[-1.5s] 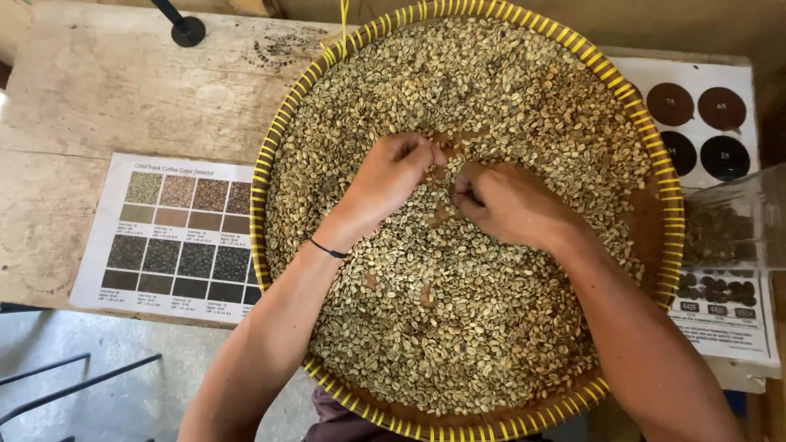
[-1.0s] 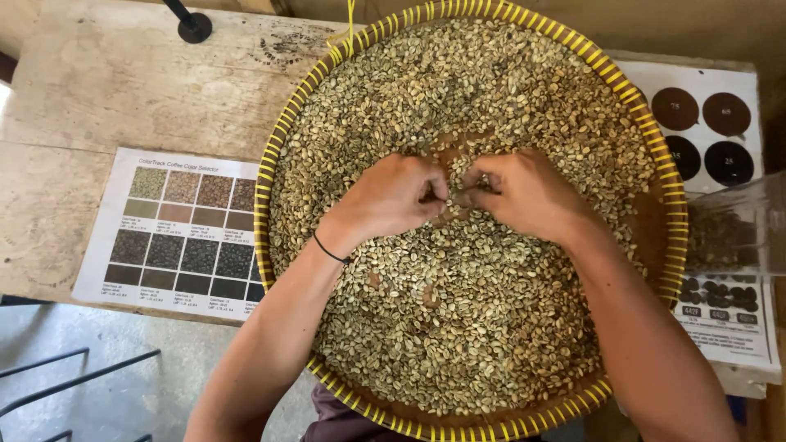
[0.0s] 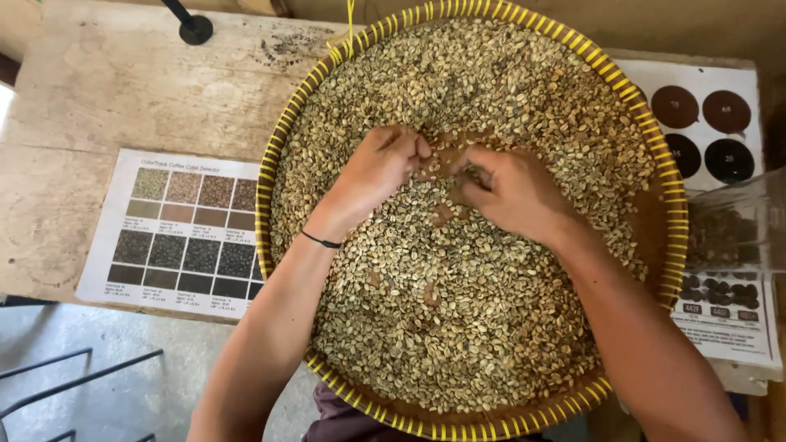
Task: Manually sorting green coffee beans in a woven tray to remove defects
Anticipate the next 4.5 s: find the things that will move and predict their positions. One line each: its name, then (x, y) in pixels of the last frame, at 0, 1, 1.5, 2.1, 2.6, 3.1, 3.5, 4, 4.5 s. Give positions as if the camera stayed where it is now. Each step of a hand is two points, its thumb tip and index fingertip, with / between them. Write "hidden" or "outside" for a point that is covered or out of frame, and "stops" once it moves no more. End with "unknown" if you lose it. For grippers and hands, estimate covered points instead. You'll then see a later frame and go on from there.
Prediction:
left hand: (414, 140)/(430, 159) (429, 194)/(434, 189) (418, 171)/(422, 166) (413, 187)/(415, 183) (415, 191)/(416, 184) (457, 205)/(465, 197) (467, 208)/(469, 204) (420, 155)/(421, 157) (422, 155)/(425, 154)
right hand: (465, 185)/(460, 183) (470, 182)/(458, 173) (451, 173)/(438, 167) (448, 181)/(435, 176) (442, 184)/(430, 185) (500, 145)/(479, 159) (504, 177)/(493, 181) (465, 193)/(442, 195) (443, 210)/(439, 201)

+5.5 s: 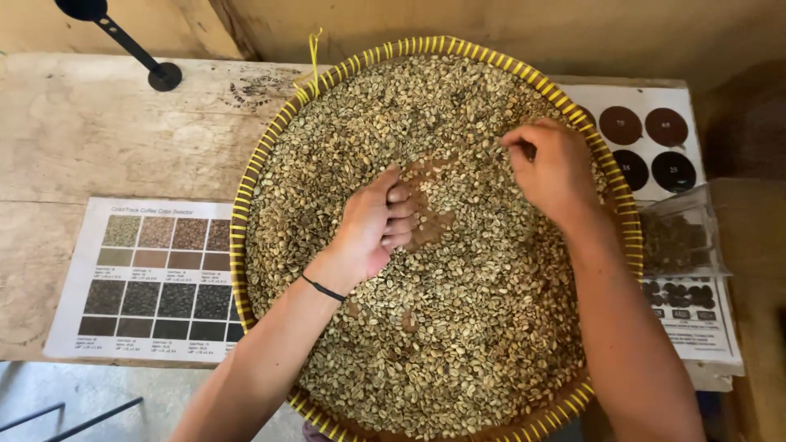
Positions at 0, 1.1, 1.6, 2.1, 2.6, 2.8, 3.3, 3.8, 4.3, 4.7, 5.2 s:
left hand: (391, 170)/(392, 195) (407, 183)/(426, 179) (392, 179)/(411, 174) (402, 183)/(426, 199) (371, 152)/(380, 179) (385, 161)/(394, 196) (414, 204)/(422, 199) (399, 213)/(404, 206) (413, 205)/(408, 211) (380, 158)/(390, 189) (421, 180)/(434, 210)
right hand: (513, 148)/(503, 141) (453, 182)/(446, 176) (448, 182)/(445, 177) (439, 190)/(431, 193) (485, 140)/(472, 129) (457, 157)/(451, 136) (463, 183)/(438, 168) (500, 168)/(477, 157) (484, 186)/(466, 178) (456, 209)/(448, 206) (457, 194)/(436, 191)

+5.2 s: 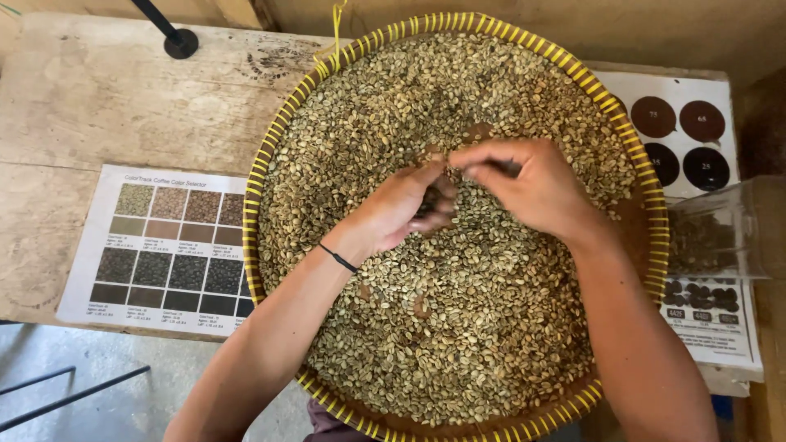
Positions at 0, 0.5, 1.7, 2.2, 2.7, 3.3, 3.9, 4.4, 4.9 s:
left hand: (442, 161)/(453, 193) (352, 103)/(383, 139) (422, 186)/(425, 187) (426, 186)/(435, 182) (423, 188)/(427, 185) (464, 218)/(471, 212) (467, 203)/(460, 201) (441, 156)/(453, 172) (468, 204)/(476, 210)
right hand: (480, 177)/(458, 173) (364, 278)/(356, 205) (455, 184)/(448, 177) (489, 166)/(481, 158) (464, 166)/(459, 158) (476, 176)/(476, 178) (507, 198)/(496, 206) (483, 217)/(480, 208) (495, 198)/(494, 196)

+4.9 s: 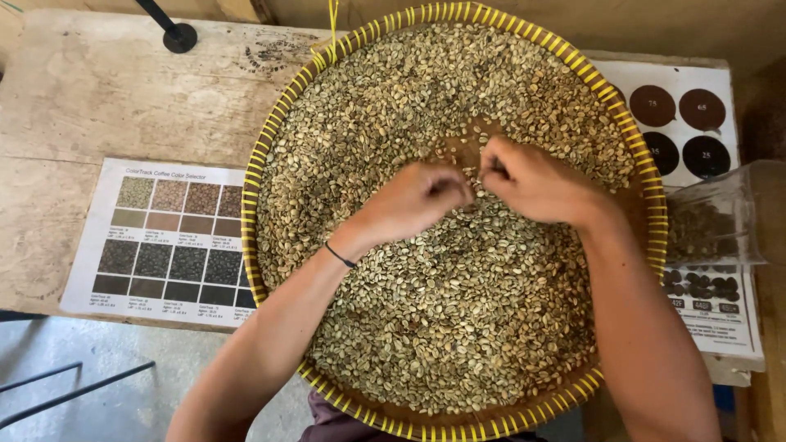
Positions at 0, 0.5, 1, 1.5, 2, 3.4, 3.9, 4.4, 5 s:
left hand: (463, 191)/(472, 197) (469, 229)/(476, 219) (456, 220)/(461, 222) (436, 138)/(453, 164) (429, 170)/(448, 181) (460, 257)/(465, 249) (465, 236)/(454, 233) (439, 166)/(456, 185) (440, 177)/(459, 192)
right hand: (491, 185)/(490, 184) (505, 169)/(484, 170) (506, 193)/(498, 194) (489, 225)/(482, 217) (482, 222)/(474, 217) (495, 194)/(499, 191) (487, 213)/(481, 209) (484, 221)/(477, 216) (485, 222)/(474, 218)

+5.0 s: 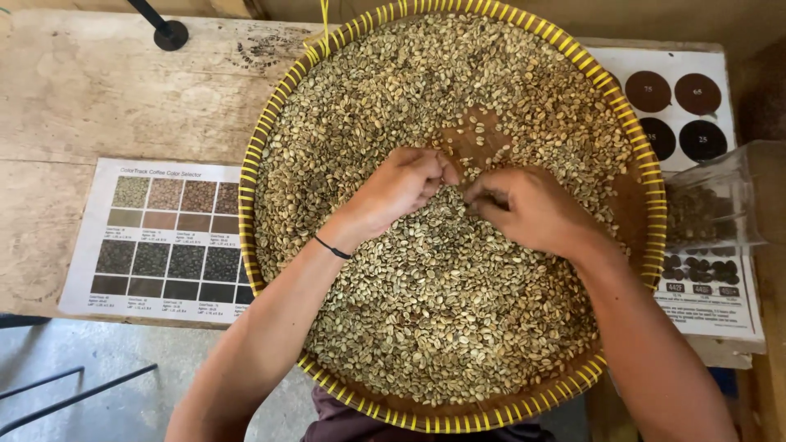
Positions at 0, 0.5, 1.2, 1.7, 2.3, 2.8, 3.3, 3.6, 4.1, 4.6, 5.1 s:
handful of dark defective coffee beans: hidden (444, 218) (427, 228) hidden hidden hidden (385, 156) hidden hidden hidden hidden
left hand: (437, 167)/(456, 181) (460, 232)/(463, 227) (436, 250)/(443, 248) (434, 229)/(437, 226) (424, 152)/(428, 167) (415, 132)/(426, 153) (400, 116)/(404, 136) (388, 105)/(394, 147) (409, 166)/(428, 177) (404, 212)/(416, 210) (419, 162)/(429, 167)
right hand: (483, 210)/(471, 207) (496, 188)/(489, 181) (477, 219)/(467, 212) (457, 235)/(450, 228) (442, 238)/(435, 239) (445, 243)/(436, 243) (468, 205)/(443, 214) (408, 222)/(395, 214) (469, 178)/(446, 177) (456, 187)/(448, 183) (468, 171)/(457, 170)

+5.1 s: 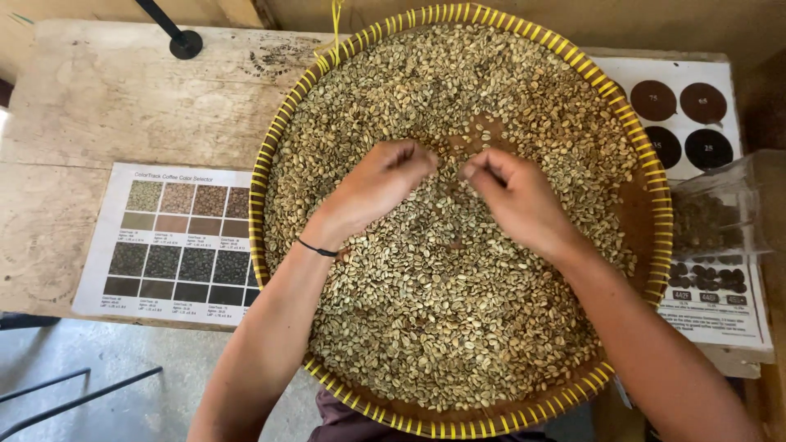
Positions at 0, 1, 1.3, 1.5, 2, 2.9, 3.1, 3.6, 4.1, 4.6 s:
left hand: (425, 171)/(435, 176) (529, 188)/(598, 150) (501, 205)/(522, 173) (504, 223)/(531, 191) (490, 214)/(500, 171) (433, 151)/(403, 106) (432, 151)/(403, 109) (436, 155)/(405, 112) (438, 155)/(412, 113) (474, 157)/(478, 148)
right hand: (473, 180)/(462, 179) (518, 179)/(519, 201) (782, 163)/(725, 217) outside outside (411, 254)/(429, 185) (430, 249)/(413, 214) (517, 130)/(517, 130) (508, 133)/(508, 136) (519, 159)/(511, 142)

